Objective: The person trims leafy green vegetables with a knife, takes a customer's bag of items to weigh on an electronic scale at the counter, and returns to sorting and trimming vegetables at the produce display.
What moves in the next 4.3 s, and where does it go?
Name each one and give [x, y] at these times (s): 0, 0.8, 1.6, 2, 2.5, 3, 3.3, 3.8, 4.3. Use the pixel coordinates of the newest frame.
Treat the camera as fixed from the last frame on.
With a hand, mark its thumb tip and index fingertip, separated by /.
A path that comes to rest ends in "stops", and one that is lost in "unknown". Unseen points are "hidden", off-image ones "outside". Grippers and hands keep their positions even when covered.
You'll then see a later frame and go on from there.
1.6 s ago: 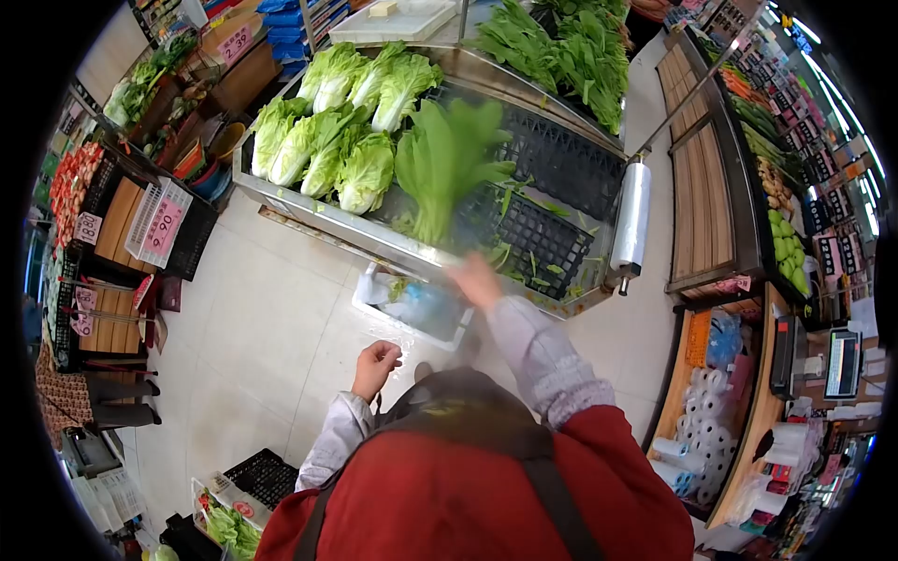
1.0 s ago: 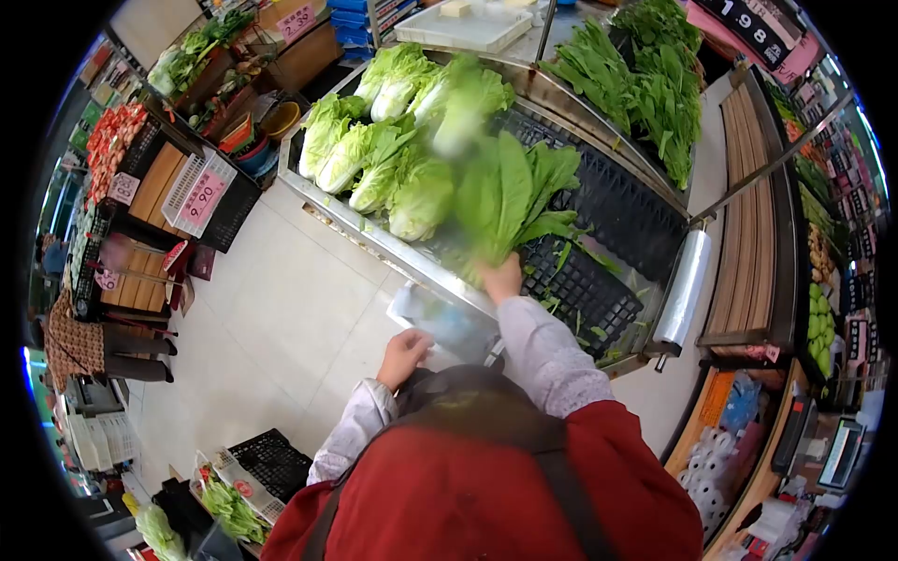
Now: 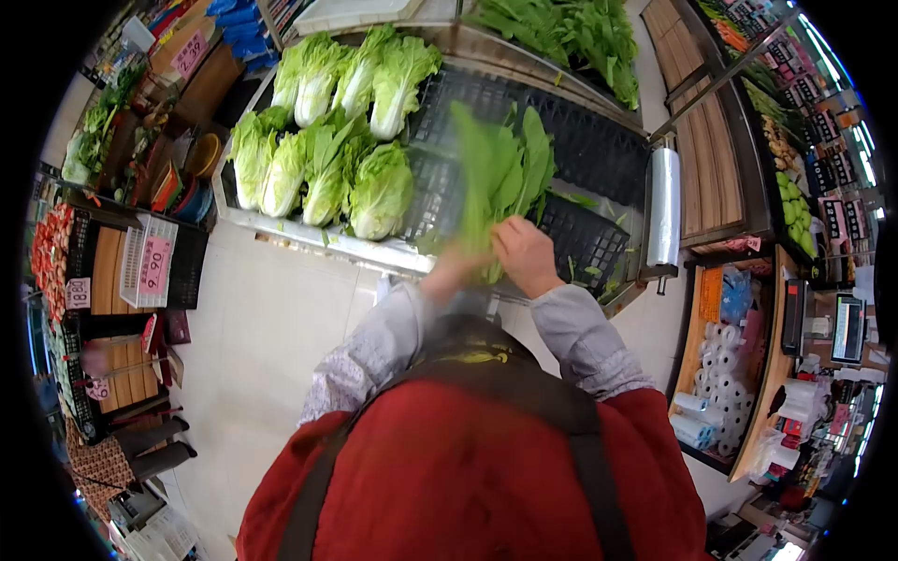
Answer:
bunch of long leafy greens: [498, 175] [520, 172] [513, 167] [505, 169] [499, 178] [500, 181] [498, 182] [491, 184] [494, 189]
left hand: [487, 259]/[489, 242] [511, 251]/[513, 237] [515, 255]/[517, 237] [510, 249]/[515, 237] [494, 234]/[504, 236] [496, 221]/[513, 222] [488, 226]/[507, 229] [471, 211]/[507, 217] [479, 220]/[515, 227]
right hand: [499, 242]/[500, 238] [512, 242]/[514, 239] [516, 235]/[519, 232] [517, 232]/[522, 227] [502, 287]/[507, 277] [529, 267]/[530, 263] [522, 256]/[521, 255] [492, 295]/[492, 288] [475, 325]/[472, 322]

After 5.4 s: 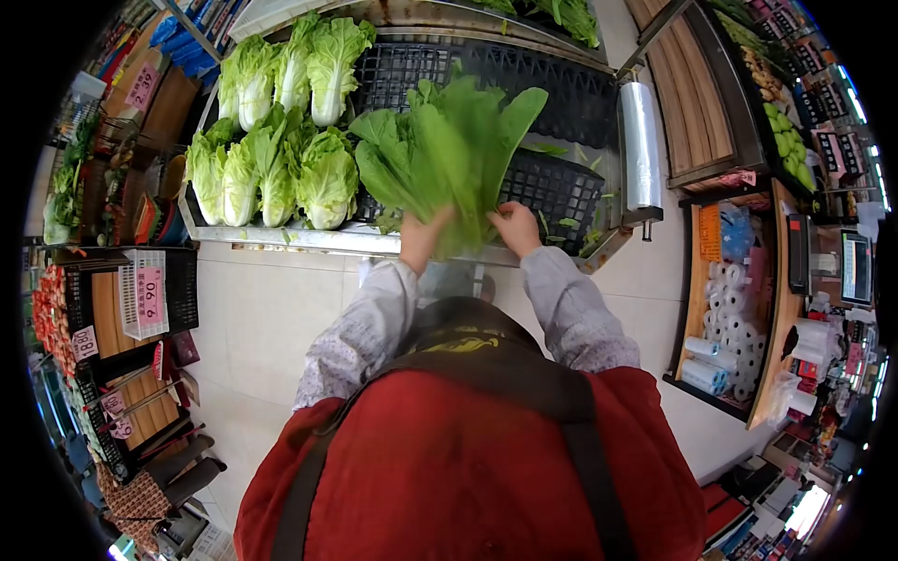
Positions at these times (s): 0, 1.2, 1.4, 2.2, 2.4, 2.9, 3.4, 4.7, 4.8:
bunch of long leafy greens: [449, 154] [490, 164] [493, 171] [501, 164] stops
left hand: [450, 209]/[435, 201] [481, 213]/[480, 206] [471, 208]/[471, 205] [456, 237]/[445, 228] [528, 277]/[526, 276] [544, 293]/[582, 306] [551, 310]/[597, 298] [721, 177]/[720, 184] [732, 158]/[731, 164]
right hand: [491, 212]/[498, 210] [522, 226]/[527, 220] [532, 238]/[536, 236] [546, 266]/[540, 268] [543, 267]/[540, 271] [540, 286]/[531, 293] [556, 363]/[555, 368] [768, 187]/[767, 191] [771, 173]/[770, 177]

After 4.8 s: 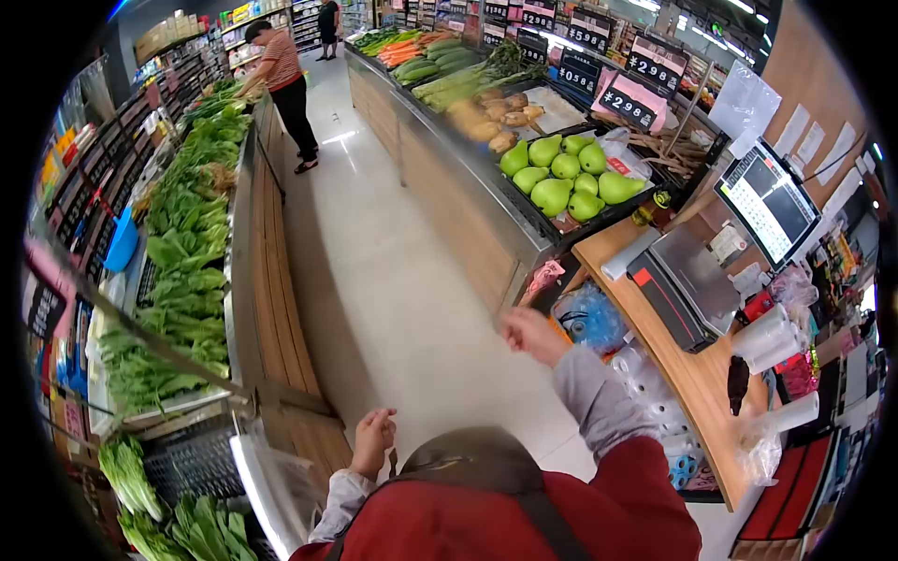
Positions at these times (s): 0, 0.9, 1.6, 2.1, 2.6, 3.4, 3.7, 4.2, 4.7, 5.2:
curved-blade knife: hidden hidden [385, 390] outside outside outside outside outside outside outside
left hand: [384, 410]/[394, 414] [416, 330]/[416, 332] [454, 524]/[456, 521] outside outside outside outside outside outside outside
right hand: [503, 322]/[507, 328] [532, 123]/[526, 122] [415, 405]/[411, 404] outside outside outside outside outside outside outside

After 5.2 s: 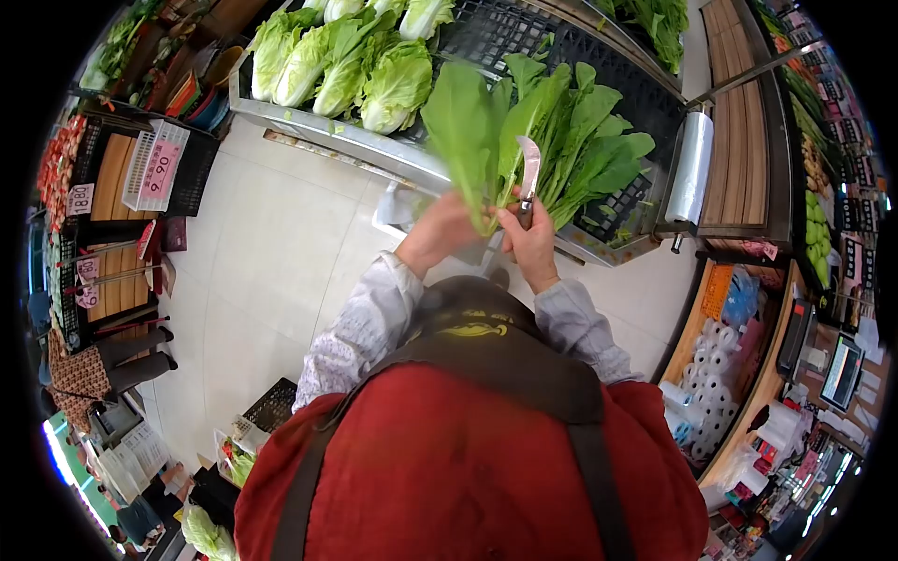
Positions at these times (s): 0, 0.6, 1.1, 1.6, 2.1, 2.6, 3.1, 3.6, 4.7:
curved-blade knife: [528, 182] [481, 184] [497, 181] [504, 180] [484, 201] [482, 204] [479, 206] [477, 209] [569, 158]
leafy green stalk: [470, 147] [428, 143] [441, 150] [445, 156] [428, 143] [383, 232] [363, 239] [347, 208] [462, 102]
left hand: [478, 203]/[494, 186] [452, 213]/[447, 204] [452, 210]/[445, 203] [460, 212]/[452, 203] [451, 229]/[448, 216] [418, 263]/[423, 261] [395, 264]/[407, 261] [377, 240]/[383, 230] [464, 153]/[451, 140]
right hand: [499, 210]/[510, 190] [457, 222]/[474, 209] [468, 216]/[479, 194] [476, 217]/[484, 194] [469, 235]/[477, 202] [436, 281]/[429, 252] [410, 287]/[401, 257] [462, 217]/[471, 207] [534, 179]/[544, 170]

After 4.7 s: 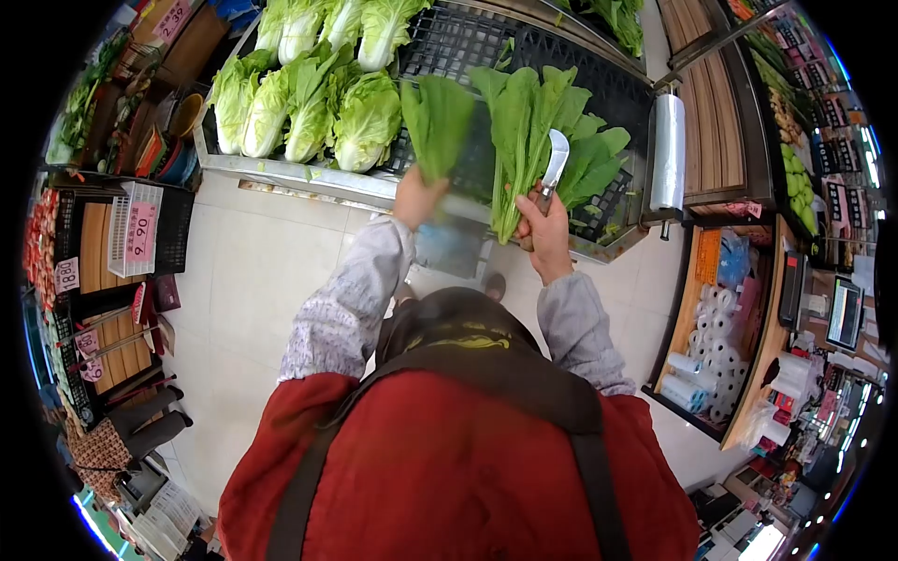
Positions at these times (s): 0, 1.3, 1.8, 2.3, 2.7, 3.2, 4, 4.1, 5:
curved-blade knife: [551, 173] [501, 197] [492, 187] [484, 203] [481, 200] [485, 199] [483, 212] [489, 206] [498, 200]
leafy green stalk: hidden [427, 137] [408, 148] [431, 144] [408, 143] [410, 155] [430, 147] [427, 149] [401, 160]
left hand: [445, 181]/[431, 168] [458, 198]/[456, 193] [443, 201]/[428, 193] [453, 210]/[436, 192] [449, 214]/[436, 197] [439, 214]/[437, 202] [445, 218]/[440, 196] [445, 219]/[434, 198] [438, 224]/[428, 205]
right hand: [521, 199]/[528, 187] [474, 232]/[479, 224] [466, 220]/[468, 217] [471, 221]/[466, 225] [463, 231]/[463, 226] [466, 230]/[461, 227] [470, 234]/[462, 232] [471, 235]/[465, 235] [467, 232]/[468, 228]

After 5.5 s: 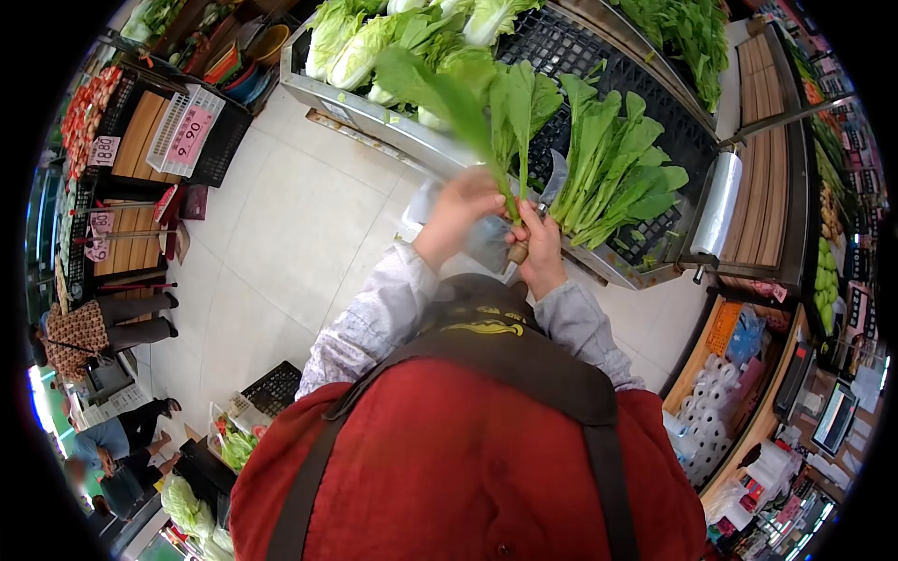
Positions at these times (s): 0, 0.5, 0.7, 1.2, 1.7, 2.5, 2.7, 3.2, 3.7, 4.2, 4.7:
curved-blade knife: [549, 194] [534, 192] [535, 192] [546, 193] [554, 191] [543, 189] [547, 187] [553, 188] [543, 184] [550, 197] [528, 206]
leafy green stalk: [477, 123] [467, 122] [472, 120] [479, 126] [482, 123] [491, 119] [490, 123] [483, 130] [476, 126] [458, 174] [440, 263]
left hand: [500, 198]/[497, 177] [496, 192]/[496, 174] [501, 193]/[501, 174] [510, 197]/[507, 180] [513, 197]/[513, 178] [513, 198]/[502, 186] [516, 195]/[504, 185] [510, 189]/[502, 176] [507, 190]/[500, 175] [517, 225]/[523, 195] [491, 208]/[488, 193]
right hand: [524, 205]/[521, 206] [516, 210]/[509, 210] [515, 214]/[509, 212] [520, 222]/[521, 217] [522, 220]/[525, 219] [510, 216]/[518, 223] [515, 212]/[516, 222] [521, 209]/[520, 212] [520, 207]/[522, 209] [543, 216]/[535, 210] [526, 225]/[526, 223]

